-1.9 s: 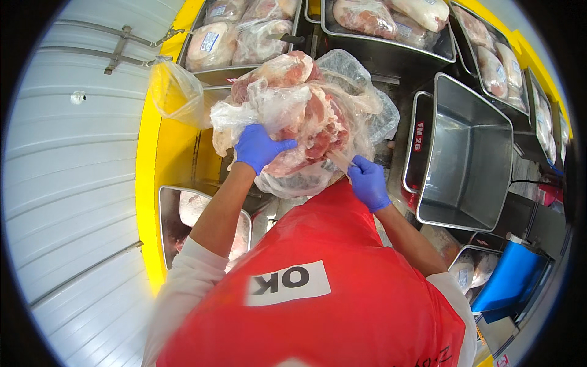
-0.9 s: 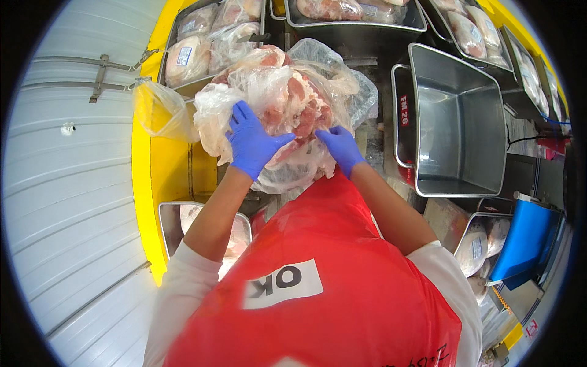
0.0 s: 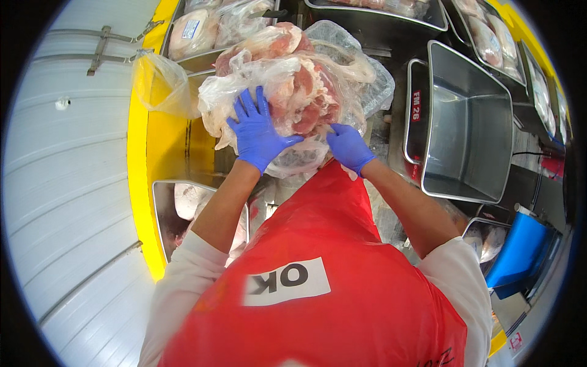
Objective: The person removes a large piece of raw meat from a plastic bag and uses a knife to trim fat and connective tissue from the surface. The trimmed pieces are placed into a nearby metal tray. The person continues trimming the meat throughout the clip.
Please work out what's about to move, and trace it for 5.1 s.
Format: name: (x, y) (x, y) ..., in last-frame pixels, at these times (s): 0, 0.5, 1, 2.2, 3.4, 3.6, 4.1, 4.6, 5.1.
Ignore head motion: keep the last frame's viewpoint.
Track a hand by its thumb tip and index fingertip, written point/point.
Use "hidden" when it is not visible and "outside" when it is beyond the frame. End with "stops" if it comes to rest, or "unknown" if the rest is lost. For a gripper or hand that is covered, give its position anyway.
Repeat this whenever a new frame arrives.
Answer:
large piece of raw meat: (293, 99) (290, 100) hidden (288, 103) (286, 100) (283, 97) (290, 98) (279, 103) (260, 101)
clear plastic meat wrapping bag: (240, 94) (237, 95) (237, 87) (244, 91) (240, 83) (234, 77) (233, 82) (158, 145) (129, 176)
right hand: (326, 136)/(327, 138) (331, 138)/(332, 140) (331, 142)/(331, 144) (349, 101)/(351, 108) (310, 61)/(312, 63) (301, 66)/(302, 64) (308, 68)/(307, 67) (328, 67)/(331, 70) (279, 54)/(282, 31)

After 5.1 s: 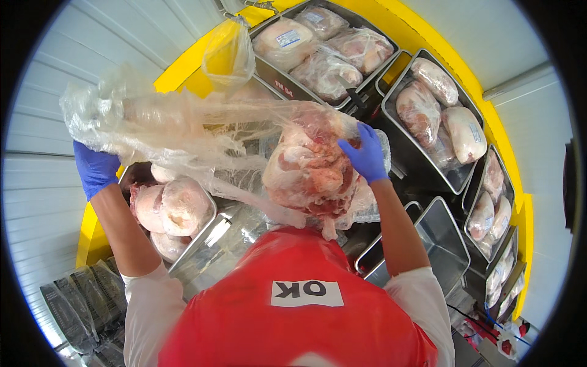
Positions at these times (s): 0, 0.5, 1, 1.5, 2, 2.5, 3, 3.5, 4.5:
large piece of raw meat: (310, 174) (300, 175) (304, 181) (319, 175) (335, 179) (335, 179) (313, 189) (319, 179) (329, 183)
clear plastic meat wrapping bag: (160, 127) (180, 163) (282, 152) (298, 140) (305, 178) (263, 176) (276, 165) (275, 160) (263, 162)
left hand: (115, 129)/(101, 111) (146, 161)/(134, 142) (301, 138)/(282, 120) (307, 135)/(309, 123) (292, 187)/(301, 172) (257, 195)/(250, 180) (297, 172)/(278, 134) (302, 166)/(292, 154) (296, 186)/(288, 176)
right hand: (342, 142)/(357, 126) (328, 142)/(328, 144) (330, 168)/(331, 157) (319, 123)/(317, 102) (383, 175)/(380, 168) (345, 180)/(349, 165) (327, 186)/(326, 182) (314, 192)/(312, 181) (347, 96)/(353, 103)

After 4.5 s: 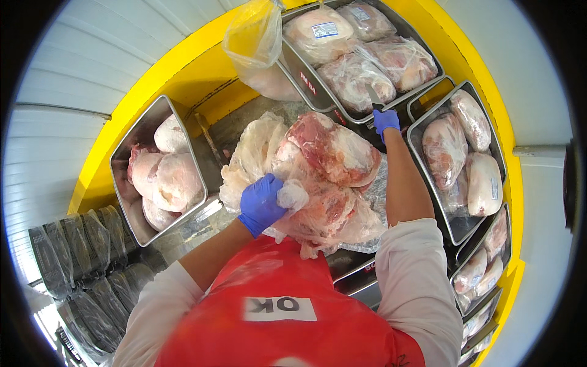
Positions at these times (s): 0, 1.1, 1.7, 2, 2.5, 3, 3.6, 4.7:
black-handled knife: (377, 103) (353, 199) (351, 174) (386, 179) (379, 187) (360, 216) (346, 184) (374, 242)
left hand: (291, 200)/(284, 187) (304, 198)/(298, 185) (303, 205)/(298, 194) (299, 207)/(295, 196) (294, 205)/(290, 191) (297, 199)/(291, 190) (297, 205)/(294, 194) (306, 191)/(302, 161)
right hand: (378, 111)/(383, 119) (375, 241)/(393, 218) (377, 212)/(389, 184) (408, 208)/(413, 182) (394, 217)/(405, 195) (379, 258)/(394, 234) (368, 222)/(382, 196) (368, 278)/(387, 267)

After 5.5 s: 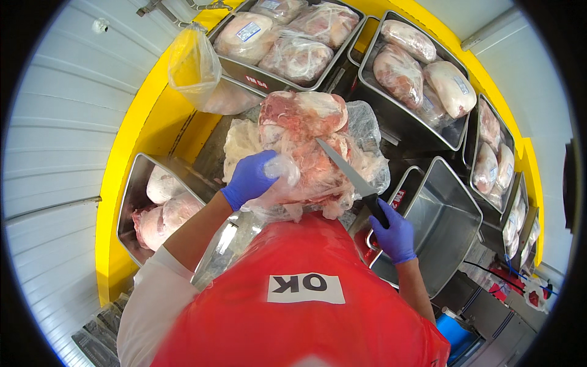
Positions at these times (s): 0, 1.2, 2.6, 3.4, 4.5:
black-handled knife: (358, 182) (354, 156) (346, 166) (330, 143) (354, 167)
left hand: (280, 172)/(276, 161) (298, 169)/(290, 159) (302, 164)/(294, 155) (297, 169)/(290, 160) (286, 166)/(281, 156)
right hand: (372, 219)/(381, 200) (384, 189)/(374, 165) (361, 193)/(358, 174) (371, 178)/(350, 146) (373, 197)/(372, 175)

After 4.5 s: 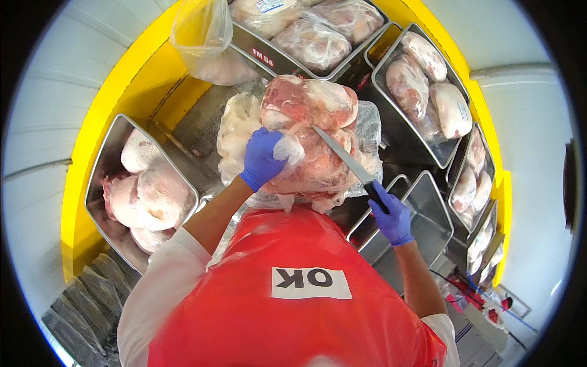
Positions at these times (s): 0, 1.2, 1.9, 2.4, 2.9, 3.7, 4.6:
clear plastic meat wrapping bag: (243, 136) (248, 132) (248, 134) (263, 134) (271, 131) (301, 84) (301, 77)
black-handled knife: (358, 171) (355, 150) (343, 166) (367, 197) (366, 203) (367, 212) (381, 191)
left hand: (289, 156)/(286, 144) (299, 166)/(294, 157) (299, 161)/(293, 151) (291, 155)/(291, 134) (263, 104)/(274, 106) (310, 71)/(293, 61) (310, 72)/(299, 49)
right hand: (370, 204)/(374, 182) (376, 183)/(375, 156) (351, 197)/(355, 179) (376, 240)/(383, 214) (368, 243)/(382, 221) (368, 247)/(380, 227) (385, 230)/(391, 209)

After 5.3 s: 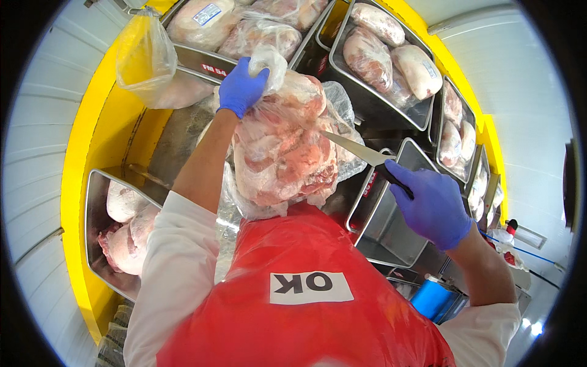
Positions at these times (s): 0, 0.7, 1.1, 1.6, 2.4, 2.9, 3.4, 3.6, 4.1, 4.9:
clear plastic meat wrapping bag: (264, 81) (263, 81) (253, 78) (262, 75) (268, 79) (261, 75) (251, 73) (246, 72) (208, 89) (209, 127)
black-handled knife: (369, 156) (345, 170) (338, 176) (371, 174) (347, 149) (342, 170) (329, 163) (338, 177) (353, 143) hidden
left hand: (267, 71)/(251, 62) (262, 72)/(248, 68) (257, 70)/(242, 64) (263, 69)/(246, 64) (265, 70)/(252, 68) (259, 69)/(246, 66) (249, 67)/(237, 62) (243, 66)/(231, 63) (187, 52)/(174, 51) (158, 85)/(156, 79)
right hand: (398, 188)/(392, 168) (353, 207)/(356, 187) (343, 212)/(350, 193) (391, 212)/(388, 189) (369, 185)/(360, 160) (350, 199)/(352, 181) (338, 192)/(341, 175) (351, 210)/(358, 191) (353, 161)/(361, 150) (314, 118)/(311, 118)

